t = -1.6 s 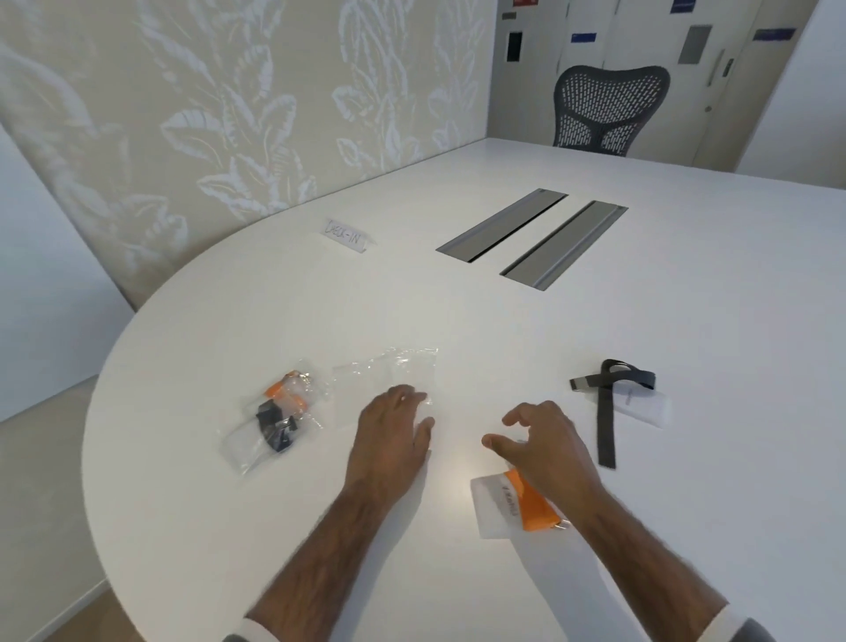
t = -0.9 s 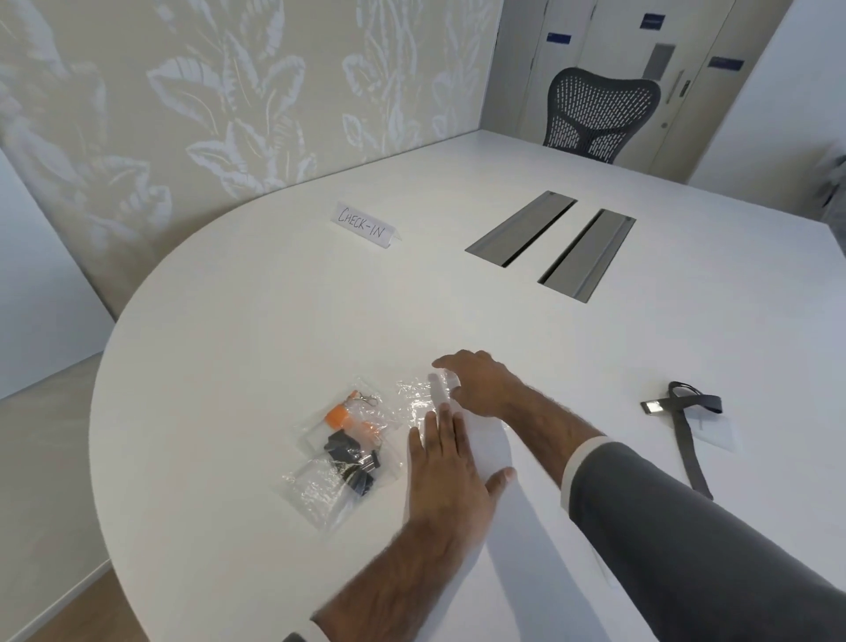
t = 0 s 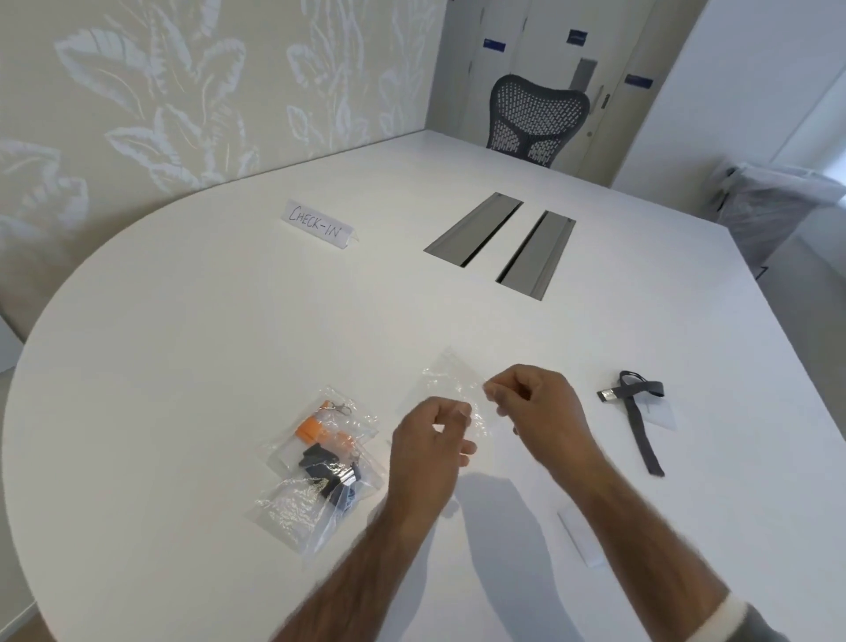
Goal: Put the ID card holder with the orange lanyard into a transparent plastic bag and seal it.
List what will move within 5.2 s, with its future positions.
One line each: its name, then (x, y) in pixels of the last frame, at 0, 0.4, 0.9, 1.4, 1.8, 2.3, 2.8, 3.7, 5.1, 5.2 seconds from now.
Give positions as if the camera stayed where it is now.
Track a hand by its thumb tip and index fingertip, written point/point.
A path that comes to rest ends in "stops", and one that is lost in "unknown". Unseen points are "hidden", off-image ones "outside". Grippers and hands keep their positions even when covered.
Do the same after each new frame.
transparent plastic zip bag: (449, 393) (515, 424) (571, 439) (581, 440) (589, 432) (597, 451) (599, 460) (613, 454) (591, 458) (588, 463)
left hand: (459, 405)/(469, 413) (547, 425)/(544, 441) (612, 444)/(618, 451) (632, 438)/(630, 459) (609, 451)/(598, 470) (670, 513)/(636, 405) (686, 538)/(634, 397) (687, 527)/(661, 400) (629, 491)/(637, 418) (634, 498)/(642, 421)
right hand: (494, 388)/(492, 399) (552, 446)/(563, 463) (621, 459)/(615, 452) (633, 443)/(635, 459) (655, 423)/(660, 429) (638, 450)/(626, 453) (636, 458)/(638, 469) (648, 438)/(646, 433) (642, 507)/(626, 501) (639, 518)/(641, 511)

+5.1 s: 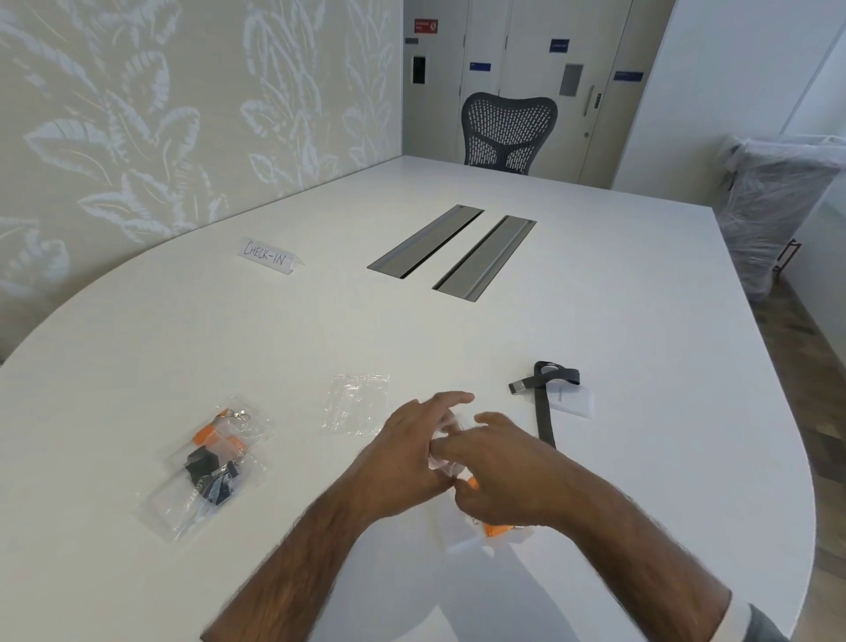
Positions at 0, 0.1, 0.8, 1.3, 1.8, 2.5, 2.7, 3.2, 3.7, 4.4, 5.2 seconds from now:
ID card holder with orange lanyard: (481, 524) (481, 524) (481, 524) (481, 524) (471, 513) (506, 415) (487, 413) (479, 423) (461, 432) (470, 434) hidden
transparent plastic zip bag: (449, 443) (444, 448) (447, 446) (431, 437) (435, 439) (432, 437) (428, 433) (429, 433) (443, 436) (459, 440) (458, 438)
left hand: (459, 470)/(471, 399) (461, 476)/(475, 401) (469, 480)/(467, 417) (463, 472)/(444, 402) (463, 476)/(446, 394) (452, 476)/(442, 392) (455, 469)/(444, 386) (444, 460)/(437, 375) (462, 464)/(450, 366) (483, 461)/(465, 353) (491, 453)/(464, 343)
right hand: (459, 482)/(444, 477) (453, 493)/(450, 485) (447, 474)/(433, 471) (493, 464)/(507, 450) (464, 510)/(492, 481) (511, 410)/(520, 356) (497, 404)/(495, 372) (486, 404)/(493, 392) (461, 413)/(471, 413) (462, 399)/(474, 431) (464, 436)/(474, 460)

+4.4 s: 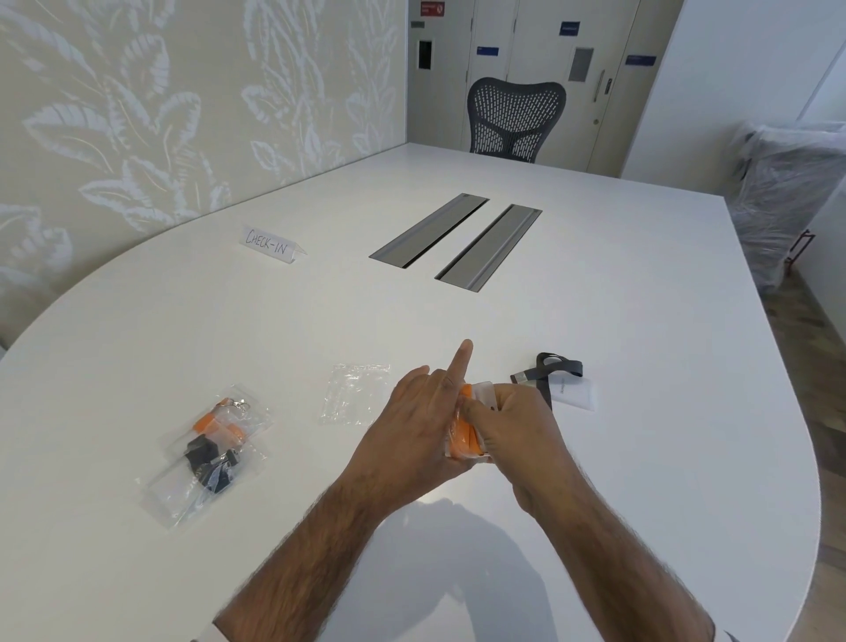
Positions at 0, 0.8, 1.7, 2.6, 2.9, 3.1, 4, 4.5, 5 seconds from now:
ID card holder with orange lanyard: (465, 426) hidden (434, 459) (444, 474) (454, 470) (458, 480) (470, 519) (460, 500) (450, 502)
transparent plastic zip bag: (457, 432) (456, 430) (434, 456) (444, 469) (452, 475) (457, 483) (471, 514) (459, 499) (450, 502)
left hand: (482, 453)/(464, 344) (489, 445)/(463, 333) (421, 379)/(419, 404) (455, 400)/(445, 413) (445, 395)/(441, 395) (463, 410)/(463, 411) (455, 457)/(449, 467) (454, 439)/(449, 446) (448, 435)/(434, 440)
right hand: (461, 390)/(473, 422) (462, 428)/(472, 452) (484, 408)/(485, 422) (496, 430)/(498, 445) (502, 409)/(498, 425) (495, 410)/(492, 426) (474, 446)/(466, 437) (467, 454)/(472, 457) (460, 444)/(466, 453)

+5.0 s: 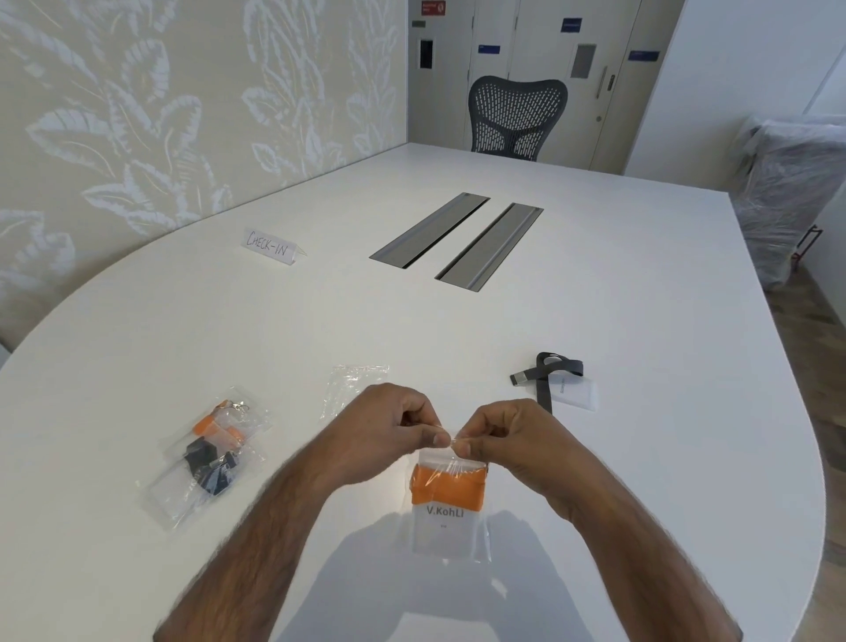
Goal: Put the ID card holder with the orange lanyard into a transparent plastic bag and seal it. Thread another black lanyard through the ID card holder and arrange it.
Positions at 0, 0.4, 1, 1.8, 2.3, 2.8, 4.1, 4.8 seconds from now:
ID card holder with orange lanyard: (447, 504) (451, 513) (301, 496) (278, 510) (257, 506) stops
transparent plastic zip bag: (447, 504) (451, 509) (302, 497) (281, 514) (259, 505) stops
ID card holder with black lanyard: (556, 381) (556, 381) (556, 381) (556, 381) (556, 381) (556, 381) (565, 413) (554, 379)
left hand: (445, 436)/(431, 441) (424, 440)/(405, 448) (311, 412)/(305, 424) (300, 421)/(291, 407) (472, 429)/(458, 386) (546, 403)/(523, 363) (474, 366)/(485, 401) (567, 396)/(547, 364)
right hand: (457, 446)/(463, 455) (458, 450)/(462, 456) (337, 464)/(338, 479) (309, 456)/(324, 478) (509, 434)/(512, 451) (573, 406)/(584, 376) (611, 391)/(586, 386) (577, 374)/(571, 356)

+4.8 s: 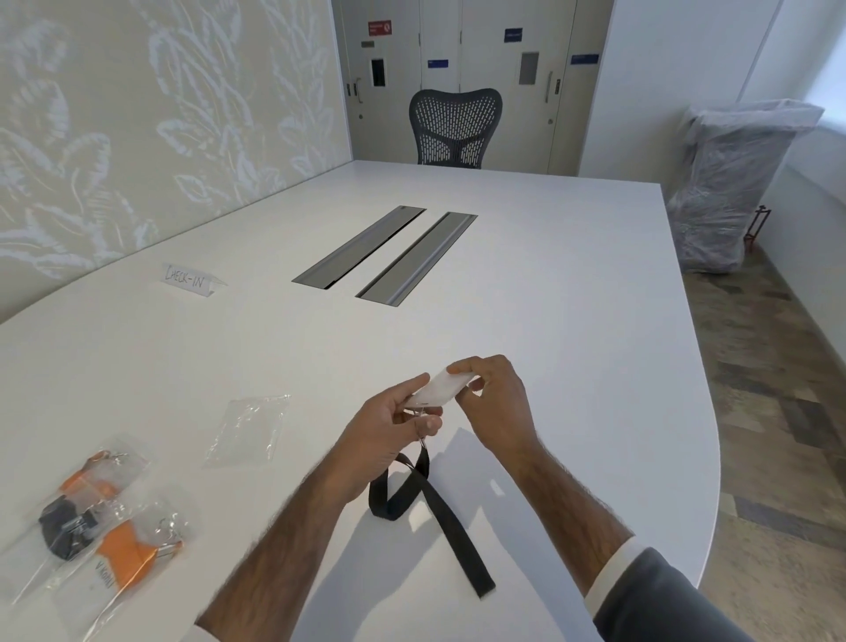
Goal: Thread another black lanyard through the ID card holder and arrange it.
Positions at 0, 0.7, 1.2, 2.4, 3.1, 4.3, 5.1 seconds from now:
ID card holder with black lanyard: (436, 394) (419, 347) (421, 370) (440, 351) (424, 395) (396, 380) (386, 406)
left hand: (436, 413)/(425, 380) (398, 363)/(413, 378) (402, 385)/(393, 408) (409, 400)/(411, 413) (365, 361)/(367, 394) (386, 400)/(386, 425) (357, 319)/(375, 319)
right hand: (456, 388)/(448, 369) (422, 359)/(434, 346) (420, 378)/(424, 343) (460, 353)/(467, 329) (444, 359)/(436, 371) (425, 370)/(419, 368) (422, 388)/(412, 384)

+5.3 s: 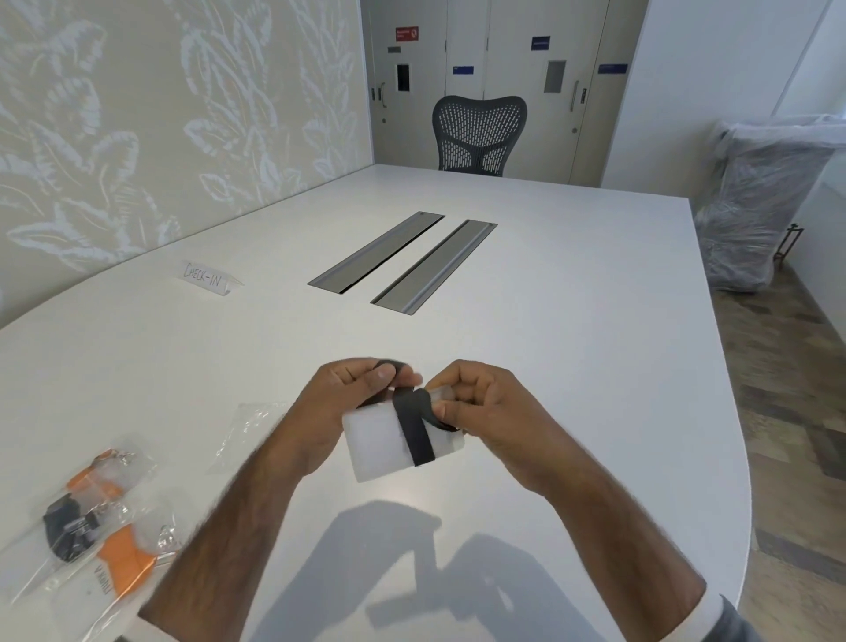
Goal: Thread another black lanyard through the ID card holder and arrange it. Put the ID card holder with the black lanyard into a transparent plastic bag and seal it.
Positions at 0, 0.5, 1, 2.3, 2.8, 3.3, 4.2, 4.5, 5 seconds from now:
ID card holder with black lanyard: (402, 434) (430, 379) (414, 430) (400, 548) (388, 543) stops
transparent plastic zip bag: (247, 433) (247, 433) (247, 433) (247, 433) (247, 433) (247, 433) (257, 433) (246, 437) (251, 460)
left hand: (394, 368)/(409, 376) (436, 448)/(448, 456) (410, 399)/(420, 387) (404, 493)/(382, 501) (351, 468)/(337, 437) (270, 441)/(244, 415) (251, 446)/(257, 427) (240, 421)/(244, 441) (250, 453)/(255, 461)
right hand: (436, 406)/(432, 400) (468, 372)/(464, 374) (438, 405)/(431, 408) (425, 504)/(407, 498) (424, 451)/(419, 435) (292, 430)/(303, 411) (288, 444)/(288, 442) (280, 473)/(272, 478) (250, 519)/(259, 517)

